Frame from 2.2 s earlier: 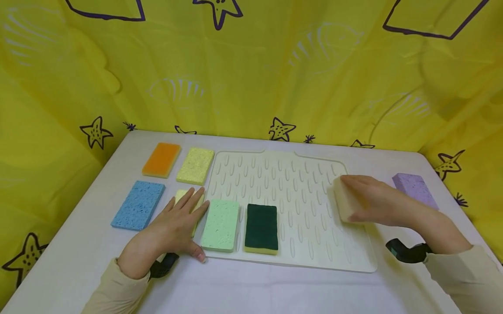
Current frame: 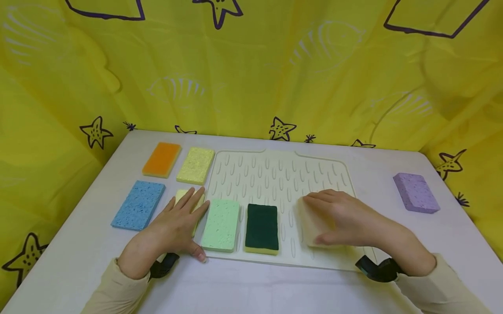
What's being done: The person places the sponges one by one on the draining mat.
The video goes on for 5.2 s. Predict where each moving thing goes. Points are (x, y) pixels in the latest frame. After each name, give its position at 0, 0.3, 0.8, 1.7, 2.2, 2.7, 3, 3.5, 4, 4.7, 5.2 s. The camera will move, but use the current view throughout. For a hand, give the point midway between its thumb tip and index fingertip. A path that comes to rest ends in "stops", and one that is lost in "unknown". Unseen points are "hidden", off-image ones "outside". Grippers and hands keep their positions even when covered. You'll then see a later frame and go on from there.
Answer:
beige sponge: (313, 222) (308, 223) (305, 222) (307, 224) (305, 227) stops
right hand: (313, 220) (307, 220) (302, 220) (305, 221) (303, 224) (297, 227) (295, 227) (304, 219) (299, 230) (311, 216) (340, 201)

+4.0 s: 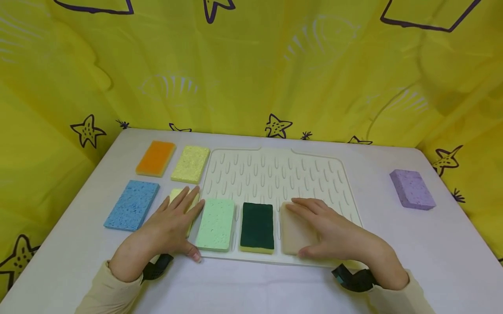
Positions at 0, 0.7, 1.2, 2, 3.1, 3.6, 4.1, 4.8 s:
right hand: (295, 229) (307, 214) (337, 199) (360, 194) (380, 187) (391, 183) (395, 181) (400, 178)

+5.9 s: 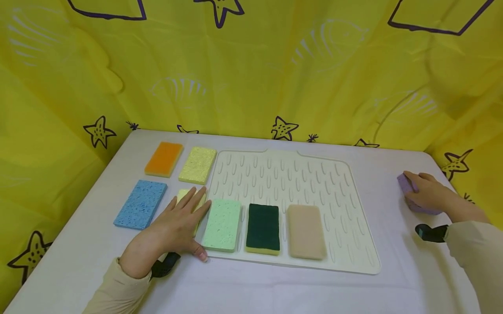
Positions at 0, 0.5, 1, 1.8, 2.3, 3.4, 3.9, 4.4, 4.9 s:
purple sponge: hidden hidden (414, 192) (404, 189) (394, 191) (374, 198) (362, 207) (357, 217) (352, 225)

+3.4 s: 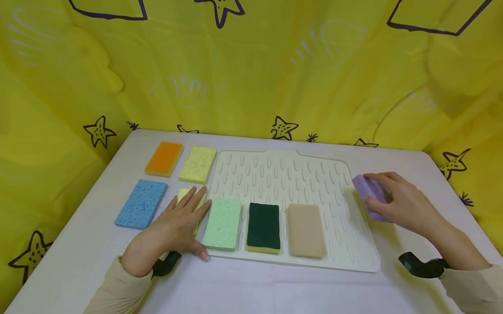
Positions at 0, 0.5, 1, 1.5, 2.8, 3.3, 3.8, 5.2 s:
purple sponge: (373, 197) (362, 206) (356, 216) (351, 224) (348, 231) stops
right hand: (369, 188) (359, 196) (353, 206) (346, 214) (338, 223) (358, 200) (359, 192) (356, 189)

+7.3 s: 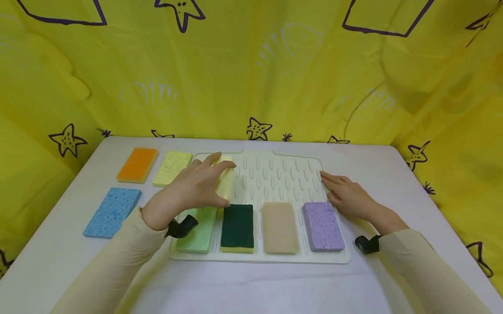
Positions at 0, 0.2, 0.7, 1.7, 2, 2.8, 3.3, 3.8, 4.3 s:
pale yellow sponge: (222, 180) (226, 177) (234, 176) (260, 177) (269, 177) (286, 178) (301, 176) (308, 176) (315, 177)
left hand: (235, 185) (238, 181) (247, 182) (268, 180) (278, 181) (295, 180) (311, 178) (318, 178) (323, 181)

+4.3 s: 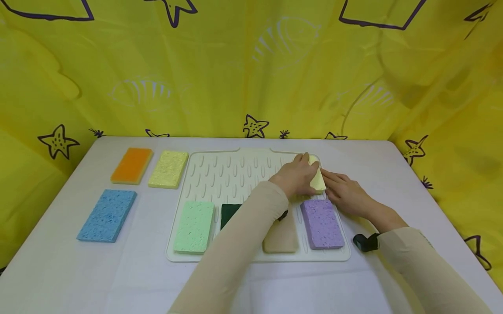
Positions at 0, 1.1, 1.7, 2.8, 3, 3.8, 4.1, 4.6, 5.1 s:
left hand: (321, 178) (308, 166) (279, 159) (219, 162) (210, 162) (184, 164) stops

